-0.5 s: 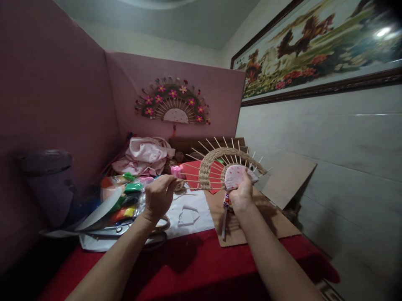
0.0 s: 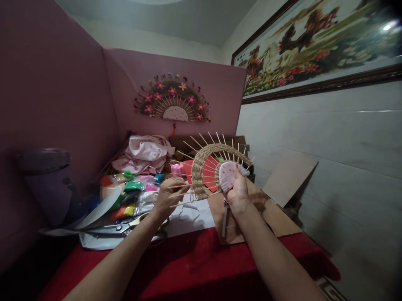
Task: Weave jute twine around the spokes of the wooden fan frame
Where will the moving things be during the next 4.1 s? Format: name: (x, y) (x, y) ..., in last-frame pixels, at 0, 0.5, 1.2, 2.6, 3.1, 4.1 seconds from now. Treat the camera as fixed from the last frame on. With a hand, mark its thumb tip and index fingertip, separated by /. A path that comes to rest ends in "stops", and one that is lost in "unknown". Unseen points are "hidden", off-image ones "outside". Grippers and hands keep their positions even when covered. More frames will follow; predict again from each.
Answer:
left hand: (190, 185)/(188, 194) (192, 189)/(194, 188) (188, 179)/(190, 193) (192, 185)/(192, 183) (187, 181)/(187, 181) (191, 185)/(193, 183)

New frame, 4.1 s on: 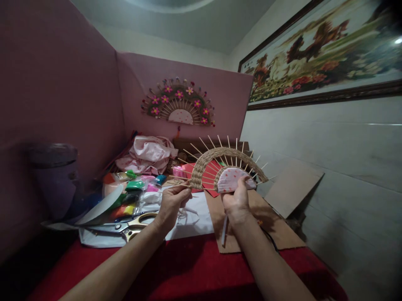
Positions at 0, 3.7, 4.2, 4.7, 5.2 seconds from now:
wooden fan frame with woven band: (226, 170) (210, 181) (207, 181) (218, 174) (230, 168)
jute twine strand: (189, 191) (170, 176) (172, 181) (182, 189) (194, 189)
left hand: (192, 188)/(194, 187) (171, 175)/(169, 177) (178, 178)/(176, 181) (189, 186)/(189, 183) (196, 189)/(194, 184)
right hand: (246, 172)/(235, 170) (225, 173)/(224, 173) (219, 173)/(218, 173) unknown

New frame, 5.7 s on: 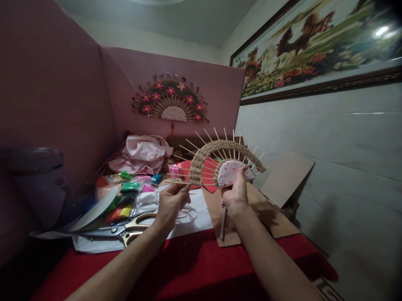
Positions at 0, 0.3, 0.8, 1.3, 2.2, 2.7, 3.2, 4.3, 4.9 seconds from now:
wooden fan frame with woven band: (224, 163) (224, 163) (225, 163) (225, 163) (203, 170) (197, 172) (214, 162) (183, 188) (157, 190)
jute twine strand: (188, 188) (188, 190) (188, 190) (188, 190) hidden hidden (194, 215) hidden (205, 172)
right hand: (245, 166)/(234, 165) (245, 166)/(233, 164) (248, 166)/(233, 165) (247, 167)/(233, 165) (227, 169)/(214, 169) (222, 166)/(207, 165) (238, 168)/(224, 162) (196, 181)/(193, 179) (207, 168)/(205, 173)

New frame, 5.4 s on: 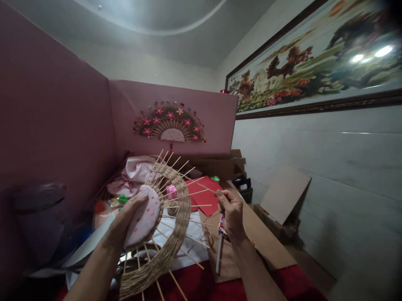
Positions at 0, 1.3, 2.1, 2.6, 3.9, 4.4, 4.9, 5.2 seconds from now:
wooden fan frame with woven band: (159, 224) (159, 222) (160, 221) (160, 220) (157, 216) stops
jute twine strand: (212, 191) (205, 199) (200, 206) (202, 205) (195, 205) (199, 219) (201, 200) (194, 210)
left hand: (149, 199)/(153, 200) (148, 198)/(154, 197) (149, 198)/(154, 197) (147, 196)/(149, 195) (142, 195)/(146, 196) (143, 196)/(147, 196) (139, 195)/(144, 193) (141, 195)/(148, 193)
right hand: (218, 193)/(216, 197) (208, 202)/(205, 202) (202, 207)/(200, 206) (205, 208)/(203, 210) (201, 213)/(196, 208) (197, 215)/(192, 210) (206, 204)/(202, 202) (197, 214)/(193, 210)

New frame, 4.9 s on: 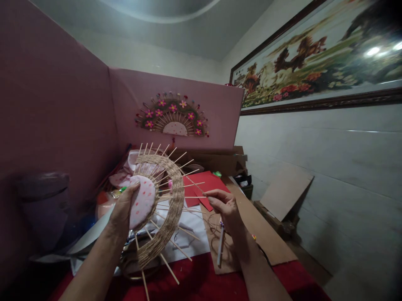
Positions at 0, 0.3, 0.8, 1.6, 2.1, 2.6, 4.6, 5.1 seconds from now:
wooden fan frame with woven band: (156, 205) (158, 206) (156, 202) (155, 199) (155, 198) (155, 197) hidden (152, 188)
jute twine strand: (203, 193) (196, 204) (198, 201) (190, 206) (184, 210) (183, 211) (179, 218) (176, 219)
right hand: (209, 198)/(205, 196) (199, 207)/(195, 203) (202, 203)/(198, 204) (197, 211)/(190, 209) (192, 218)/(184, 211) (190, 220)/(184, 211) (186, 228)/(175, 217) (183, 230)/(174, 219)

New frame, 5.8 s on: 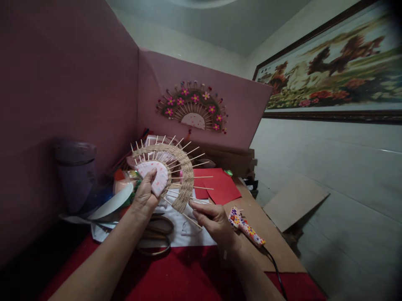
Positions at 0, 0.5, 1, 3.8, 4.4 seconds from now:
wooden fan frame with woven band: (166, 172) (164, 168) (161, 166) (178, 176) (187, 172)
jute twine strand: (191, 205) (194, 206) (188, 212) (204, 201) (211, 222)
left hand: (158, 171)/(159, 166) (156, 170)/(156, 165) (154, 169)/(154, 163) (173, 179)/(173, 173) (183, 178)/(197, 179)
right hand: (194, 213)/(189, 204) (197, 216)/(192, 213) (191, 225)/(184, 217) (204, 199)/(201, 202) (206, 198)/(205, 202)

